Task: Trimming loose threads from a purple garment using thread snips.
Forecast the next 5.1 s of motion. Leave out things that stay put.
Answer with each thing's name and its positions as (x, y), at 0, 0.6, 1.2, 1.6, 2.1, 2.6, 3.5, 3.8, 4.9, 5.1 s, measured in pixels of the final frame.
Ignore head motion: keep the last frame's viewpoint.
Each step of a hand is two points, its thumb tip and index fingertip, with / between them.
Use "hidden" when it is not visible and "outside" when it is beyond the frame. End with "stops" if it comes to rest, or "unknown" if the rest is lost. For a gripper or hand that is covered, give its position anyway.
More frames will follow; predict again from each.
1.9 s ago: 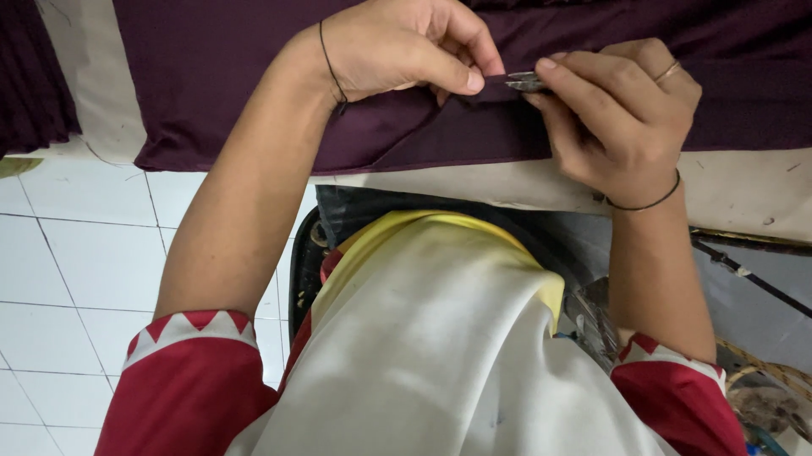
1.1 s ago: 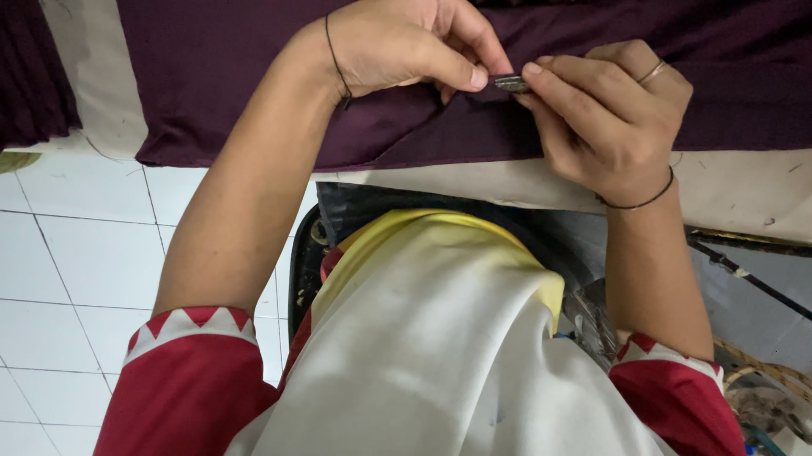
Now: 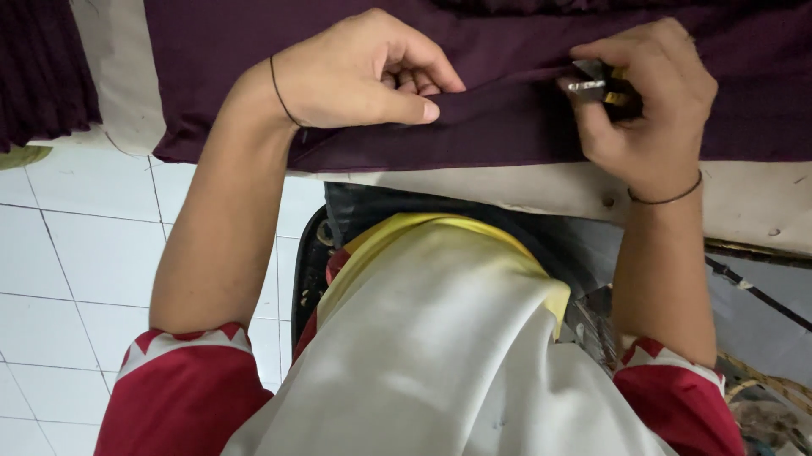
metal thread snips: (604, 89) (509, 109) (485, 101) (483, 99) (552, 80) (538, 50) (393, 76) (387, 73) (379, 65) (371, 62)
purple garment: (514, 70) (488, 66) (482, 67) (484, 65) (467, 61) (438, 48) (396, 29) (392, 29) (383, 25) (381, 25)
left hand: (435, 115)/(463, 97) (433, 112)/(457, 95) (431, 114)/(459, 97) (432, 114)/(459, 97) (370, 128)/(412, 97) (324, 77)/(356, 73) (324, 70)/(359, 65) (323, 71)/(360, 64) (319, 68)/(356, 59) (317, 68)/(356, 57)
right hand: (569, 69)/(580, 54) (489, 108)/(509, 88) (478, 100)/(490, 86) (477, 98)/(492, 86) (496, 68)/(507, 45) (498, 60)/outside (383, 76)/(378, 46) (378, 74)/(374, 47) (382, 56)/(376, 46) (378, 52)/(369, 45)

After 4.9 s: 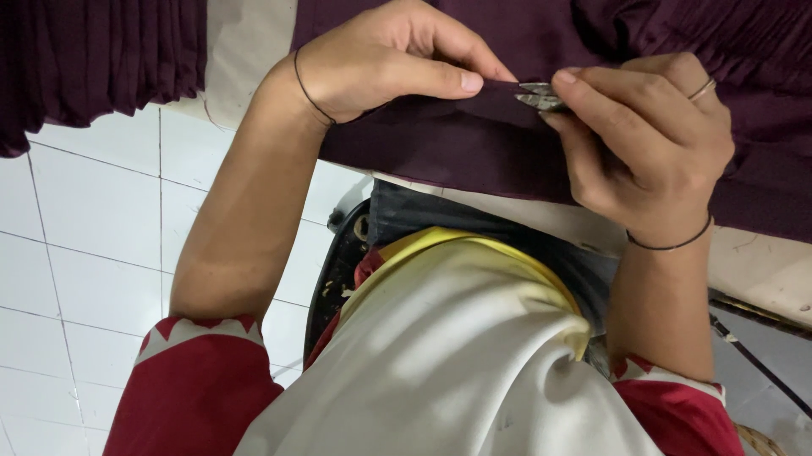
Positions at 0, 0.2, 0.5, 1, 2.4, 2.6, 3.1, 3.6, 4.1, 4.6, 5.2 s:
metal thread snips: (548, 99) (541, 94) (534, 93) (524, 94) (565, 73) (557, 73) (593, 89) (503, 80) (497, 68) (484, 63) (481, 63)
purple garment: (552, 57) (551, 57) (549, 56) (542, 52) (510, 67) (501, 66) (537, 61) (536, 24) stops
left hand: (480, 87)/(513, 84) (480, 88)/(515, 83) (479, 87)/(513, 79) (463, 88)/(492, 80) (309, 107)/(316, 50) (332, 101)/(324, 51) (433, 48)/(456, 37) (430, 38)/(455, 52) stops
right hand: (551, 90)/(556, 82) (548, 85)/(550, 79) (548, 82)/(545, 84) (531, 82)/(532, 77) (538, 66)/(542, 36) (533, 67)/(538, 38) (593, 43)/(571, 13) (479, 86)/(506, 56) (478, 65)/(502, 46) (485, 61)/(496, 55) (484, 59)/(494, 56)

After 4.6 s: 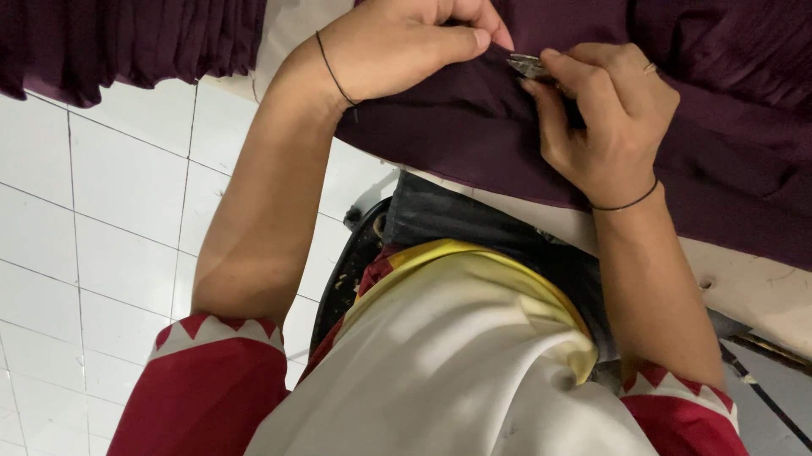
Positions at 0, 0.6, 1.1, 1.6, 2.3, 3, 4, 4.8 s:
metal thread snips: (535, 68) (533, 68) (534, 65) (536, 73) (543, 56) (474, 64) (479, 69) (469, 59)
purple garment: (596, 32) (601, 33) (585, 32) (587, 35) (504, 94) (604, 69) (615, 80) (619, 80)
left hand: (483, 37)/(506, 55) (484, 40)/(510, 54) (376, 73)/(402, 45) (369, 46)/(377, 47) (409, 57)/(443, 40) (401, 47)/(441, 50) (402, 47)/(443, 52) (407, 43)/(437, 49)
right hand: (536, 66)/(549, 61) (536, 64)/(548, 62) (535, 61)/(549, 61) (527, 73)/(542, 65) (517, 66)/(551, 25) (466, 65)/(474, 45) (467, 68)/(476, 45) (471, 57)/(476, 49)

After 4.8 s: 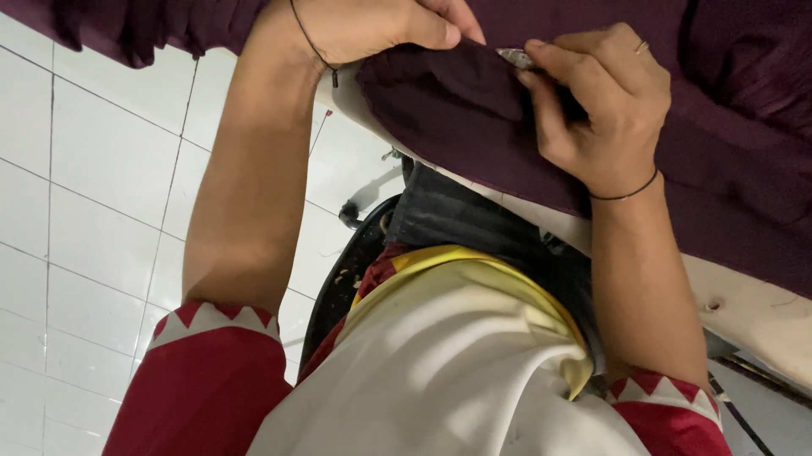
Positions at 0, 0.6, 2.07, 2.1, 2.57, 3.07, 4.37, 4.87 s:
metal thread snips: (523, 60) (508, 61) (521, 60) (517, 62) (499, 56) (535, 45) (376, 135) (378, 132)
purple garment: (679, 95) (666, 85) (673, 85) (673, 85) (668, 85) (672, 87) (572, 92) (598, 94)
left hand: (454, 37)/(483, 46) (457, 34)/(486, 43) (459, 34)/(488, 42) (458, 34)/(488, 43) (460, 34)/(488, 45) outside/(341, 4) (335, 140)/(339, 141) (340, 158)/(348, 154)
right hand: (524, 58)/(532, 50) (509, 58)/(514, 41) (521, 60)/(530, 42) (519, 60)/(526, 43) (509, 56)/(508, 46) (525, 47)/(540, 15) (383, 134)/(383, 128) (385, 129)/(381, 123)

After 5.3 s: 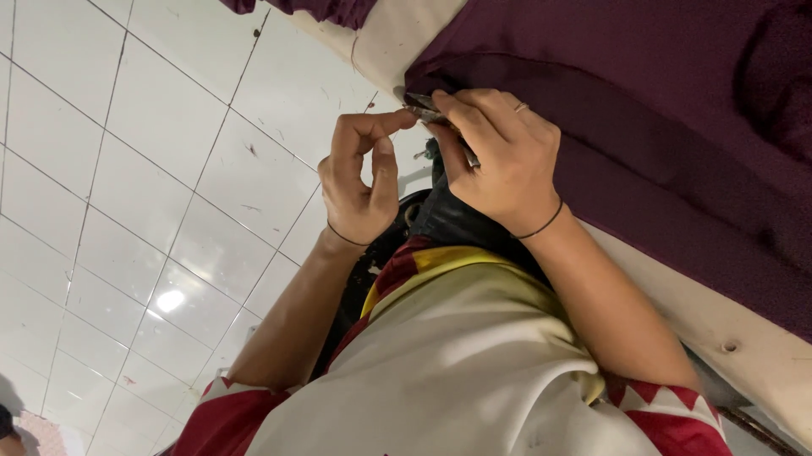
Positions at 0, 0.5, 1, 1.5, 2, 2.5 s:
metal thread snips: (429, 109) (427, 110) (434, 111) (794, 230) (771, 233) (760, 275)
left hand: (379, 142)/(389, 138) (387, 141)/(392, 139) (380, 142)/(393, 137) (439, 133)/(445, 136) (475, 170)/(481, 166) (477, 147)/(481, 142)
right hand: (439, 110)/(437, 103) (437, 113)/(436, 102) (446, 116)/(445, 105) outside/(807, 194) (758, 231)/(792, 220) (794, 255)/outside

